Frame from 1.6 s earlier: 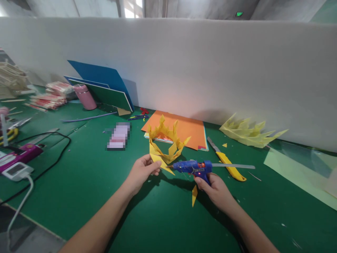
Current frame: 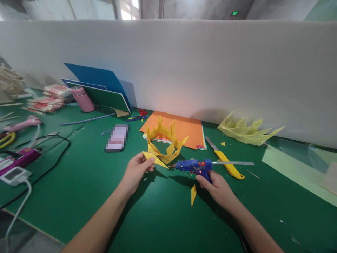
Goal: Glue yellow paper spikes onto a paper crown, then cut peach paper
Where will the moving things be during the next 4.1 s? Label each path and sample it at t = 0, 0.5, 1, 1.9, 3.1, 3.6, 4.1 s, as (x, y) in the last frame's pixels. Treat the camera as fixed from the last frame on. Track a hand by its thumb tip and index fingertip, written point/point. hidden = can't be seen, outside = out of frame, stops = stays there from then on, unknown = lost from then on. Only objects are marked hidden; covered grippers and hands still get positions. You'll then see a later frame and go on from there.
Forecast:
blue hot glue gun: (197, 167) (206, 159) (219, 153) (214, 154) stops
golden yellow paper crown: (165, 143) (165, 143) (165, 143) (165, 143) (164, 143) (171, 151) (170, 154)
larger yellow paper spike: (154, 160) (153, 159) (154, 161) (166, 181) (176, 155) (179, 133) (172, 144)
left hand: (157, 158)/(154, 158) (156, 157)/(154, 157) (157, 158)/(156, 158) (171, 181)/(171, 180) (153, 149)/(156, 153) (165, 159)/(162, 160) (167, 161)/(164, 160)
right hand: (197, 175)/(201, 183) (207, 165)/(209, 165) (221, 157)/(227, 160) (170, 173)/(167, 172) (176, 139)/(176, 143) (185, 121)/(185, 127) (174, 134)/(177, 140)

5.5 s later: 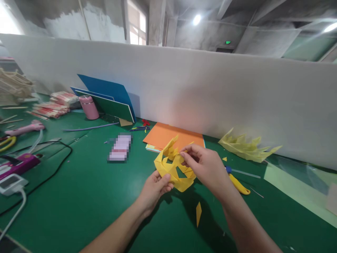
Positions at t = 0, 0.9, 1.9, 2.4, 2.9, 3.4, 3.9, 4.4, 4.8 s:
golden yellow paper crown: (175, 167) (168, 163) (170, 162) (172, 164) (177, 166) (178, 165) (175, 167) (175, 166) (174, 164)
larger yellow paper spike: (177, 162) (173, 163) (175, 161) (178, 159) (186, 158) (187, 157) (183, 161) stops
left hand: (174, 173)/(170, 173) (169, 171)/(165, 173) (170, 172)/(167, 172) (162, 164)/(162, 171) (125, 149)/(125, 146) (158, 160)/(162, 169) (165, 165)/(168, 163) (164, 165)/(170, 161) (166, 164)/(169, 158)
right hand: (182, 153)/(180, 156) (177, 156)/(177, 159) (173, 168)/(172, 142) (175, 168)/(176, 141) (182, 165)/(183, 140) (182, 164)/(185, 139) (179, 169)/(182, 140) (179, 168)/(182, 139) (178, 166)/(178, 138)

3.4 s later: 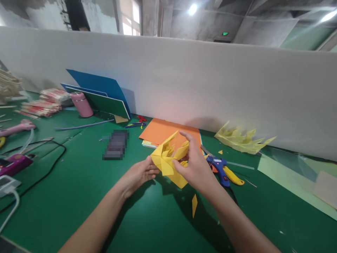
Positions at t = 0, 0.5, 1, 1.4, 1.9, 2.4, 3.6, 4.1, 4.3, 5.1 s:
blue hot glue gun: (218, 165) (218, 165) (218, 165) (218, 165) (218, 165) (218, 164) (220, 164) (220, 165) (221, 163) (208, 179)
golden yellow paper crown: (172, 161) (169, 162) (169, 162) (167, 159) (167, 159) (167, 166) (166, 155) stops
larger yellow paper spike: (181, 152) (177, 156) (177, 155) (177, 157) (168, 151) (166, 155) hidden hidden hidden hidden
smaller yellow paper spike: (194, 204) (194, 204) (194, 204) (194, 204) (194, 204) (194, 204) (194, 204) (192, 199) (192, 197) (171, 172)
left hand: (153, 156)/(158, 165) (160, 161)/(164, 158) (160, 160)/(166, 157) (161, 160)/(165, 154) (150, 157)/(156, 153) (154, 169)/(154, 157) (190, 214)/(195, 214) (202, 217)/(199, 199) (195, 212)/(197, 205) (165, 168)/(165, 165)
right hand: (176, 160)/(179, 134) (173, 164)/(176, 135) (174, 164)/(176, 135) (173, 162)/(172, 134) (203, 163)/(203, 148) (220, 176)/(223, 174) (214, 176)/(214, 179) (213, 176)/(216, 181) (214, 176)/(217, 183) (208, 191)/(206, 199)

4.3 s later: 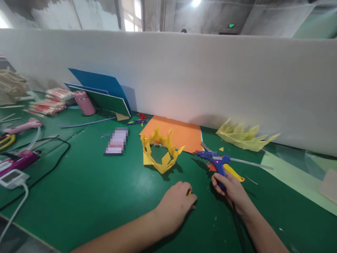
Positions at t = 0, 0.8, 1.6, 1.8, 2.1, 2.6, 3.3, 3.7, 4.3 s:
blue hot glue gun: (216, 160) (201, 174) (202, 178) (201, 177) (202, 178) (203, 178) (248, 151) (238, 159) (238, 159)
smaller yellow paper spike: (190, 193) (168, 168) (167, 169) (167, 169) (165, 168) (165, 167) (171, 180) (173, 193) (171, 184)
left hand: (193, 206)/(195, 201) (162, 164)/(163, 161) (164, 167)/(163, 166) (164, 167)/(163, 166) (162, 165)/(161, 164) (161, 164)/(158, 163) (169, 175)/(166, 175) (171, 186)/(170, 184) (169, 178)/(163, 172)
right hand: (211, 172)/(215, 179) (204, 187)/(203, 194) (198, 191)/(196, 191) (197, 191)/(198, 193) (197, 190)/(199, 195) (198, 191)/(201, 194) (248, 157)/(246, 165) (228, 156)/(230, 158) (169, 179)/(165, 179)

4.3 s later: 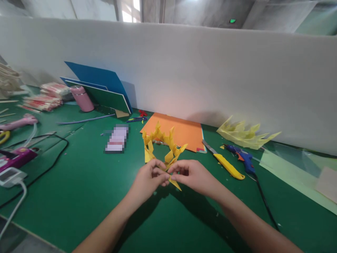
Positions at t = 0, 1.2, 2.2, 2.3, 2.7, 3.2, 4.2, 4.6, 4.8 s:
golden yellow paper crown: (162, 146) (165, 147) (166, 151) stops
smaller yellow paper spike: (174, 183) (178, 168) (176, 145) (174, 148) (173, 154) (171, 155) stops
left hand: (172, 176)/(165, 170) (161, 157)/(159, 156) (165, 162)/(164, 156) (165, 163)/(164, 156) stops
right hand: (171, 178)/(168, 177) (177, 162)/(170, 154) (181, 140)/(178, 142) (180, 143)/(177, 146) (178, 150)/(173, 155) (177, 149)/(171, 156) stops

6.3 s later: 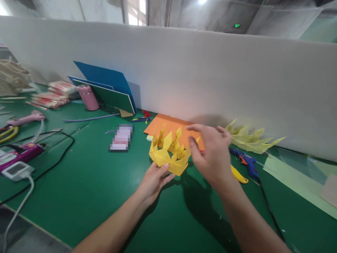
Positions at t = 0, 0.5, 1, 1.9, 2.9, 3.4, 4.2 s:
golden yellow paper crown: (170, 153) (169, 152) (171, 147) (179, 133) (180, 130) (175, 124) (175, 124)
smaller yellow paper spike: (174, 157) (169, 157) (167, 153) (171, 139) hidden hidden hidden
left hand: (169, 163)/(168, 158) (167, 162)/(165, 158) (165, 159)/(164, 151) (170, 143)/(169, 139) (169, 138)/(168, 137) (163, 143)/(160, 136) (188, 174)/(191, 177)
right hand: (194, 139)/(187, 134) (199, 157)/(206, 149) (190, 158)/(190, 153) (191, 144)/(194, 142) (193, 141)/(195, 139) (194, 147)/(190, 145) (193, 143)/(188, 144)

